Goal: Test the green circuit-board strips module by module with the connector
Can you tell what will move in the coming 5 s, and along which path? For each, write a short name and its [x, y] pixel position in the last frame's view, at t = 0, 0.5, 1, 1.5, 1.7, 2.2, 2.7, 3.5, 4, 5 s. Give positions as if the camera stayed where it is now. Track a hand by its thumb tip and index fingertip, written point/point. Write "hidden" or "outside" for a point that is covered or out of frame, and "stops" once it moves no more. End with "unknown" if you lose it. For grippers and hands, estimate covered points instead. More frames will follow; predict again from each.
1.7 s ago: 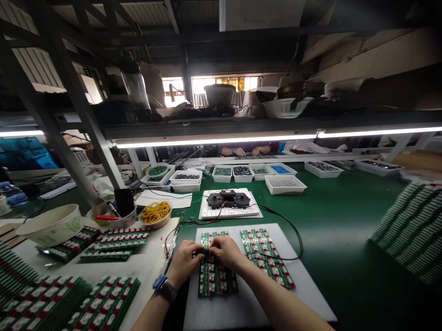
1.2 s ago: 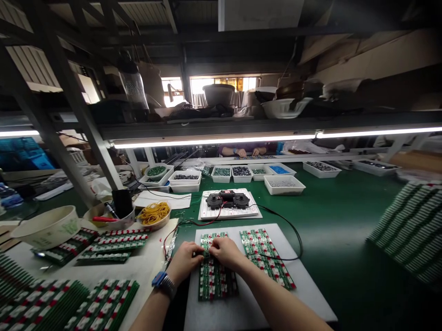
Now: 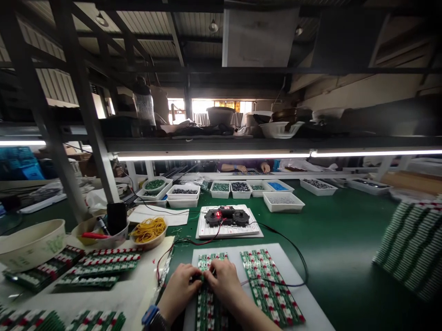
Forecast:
small green test connector with red and black wires: [204, 275] [203, 275] [205, 275] [204, 266] [205, 267] [203, 267] [204, 266] [203, 266] [204, 259] [202, 261]
left hand: [198, 282]/[203, 278] [199, 282]/[203, 277] [198, 280]/[203, 275] [199, 272]/[202, 267] [199, 274]/[203, 269] [198, 274]/[202, 272] [199, 274]/[202, 271] [201, 273]/[203, 269] [200, 262]/[203, 257] [199, 266]/[203, 263]
right hand: [207, 271]/[207, 275] [209, 272]/[208, 277] [210, 275]/[207, 275] [209, 267]/[207, 268] [210, 268]/[207, 269] [202, 264]/[207, 267] [209, 268]/[208, 269] [210, 267]/[208, 269] [209, 258]/[207, 260] [202, 257]/[207, 260]

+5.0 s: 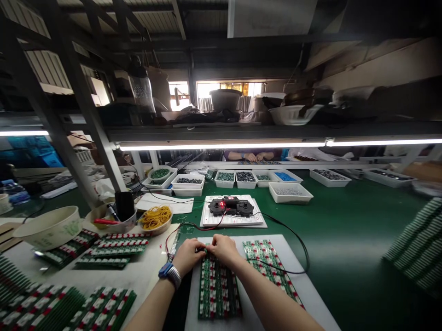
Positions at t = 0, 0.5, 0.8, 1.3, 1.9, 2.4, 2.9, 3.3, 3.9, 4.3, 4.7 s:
small green test connector with red and black wires: [207, 248] [207, 249] [207, 248] [208, 247] [208, 242] [208, 242] [207, 243] [207, 242] [208, 243] [208, 243] [211, 232]
left hand: [203, 253]/[207, 250] [203, 254]/[206, 250] [203, 253]/[206, 250] [204, 253]/[206, 250] [204, 246]/[206, 241] [204, 247]/[207, 244] [205, 246]/[207, 244] [205, 247]/[207, 244] [205, 246]/[208, 244] [204, 246]/[207, 243] [204, 235]/[205, 231]
right hand: [206, 245]/[211, 248] [212, 248]/[211, 250] [212, 248]/[211, 249] [213, 249]/[211, 250] [213, 242]/[211, 243] [214, 243]/[211, 243] [210, 238]/[212, 242] [211, 238]/[212, 243] [214, 238]/[212, 243] [214, 240]/[211, 242] [235, 246]/[225, 232]

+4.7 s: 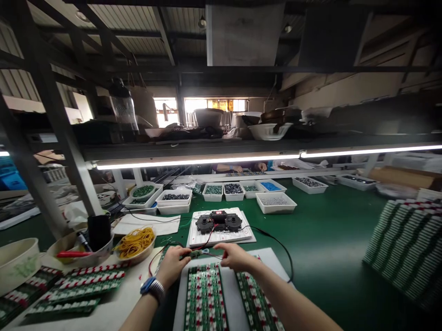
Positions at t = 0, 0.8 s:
left hand: [190, 257]/[192, 251] [195, 303]/[192, 278]
right hand: [224, 266]/[213, 250] [269, 283]/[267, 269]

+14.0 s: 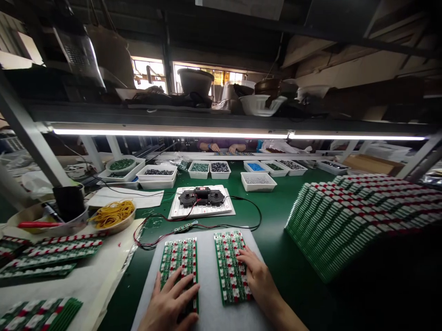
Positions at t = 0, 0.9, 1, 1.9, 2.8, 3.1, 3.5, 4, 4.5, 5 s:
small green test connector with red and black wires: [185, 227] [185, 227] [185, 227] [192, 216] [236, 230] stops
left hand: [194, 314]/[201, 286] [184, 306]/[187, 270] [183, 306]/[186, 271] [191, 217]/[192, 216] [232, 232]/[236, 227] [231, 233]/[235, 228] [232, 233]/[235, 231] stops
right hand: [247, 266]/[233, 258] [250, 282]/[245, 257] [250, 282]/[245, 258] [252, 274]/[249, 247] [243, 229]/[236, 227] [242, 229]/[237, 229] [241, 228]/[237, 232] [241, 227]/[237, 231] [241, 227]/[238, 232] [236, 227]/[238, 232]

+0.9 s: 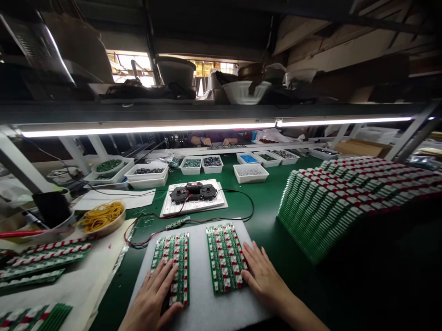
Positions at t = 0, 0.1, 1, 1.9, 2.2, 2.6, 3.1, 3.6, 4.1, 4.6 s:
small green test connector with red and black wires: [178, 222] [178, 222] [183, 212] [228, 222] stops
left hand: [177, 300]/[179, 265] [176, 299]/[178, 266] [182, 214]/[183, 212] [224, 224]/[228, 219] [224, 226]/[227, 220] [225, 226]/[227, 223] stops
right hand: [241, 271]/[237, 248] [241, 271]/[237, 248] [243, 263]/[240, 238] [235, 220]/[229, 219] [234, 221]/[229, 221] [233, 220]/[229, 224] stops

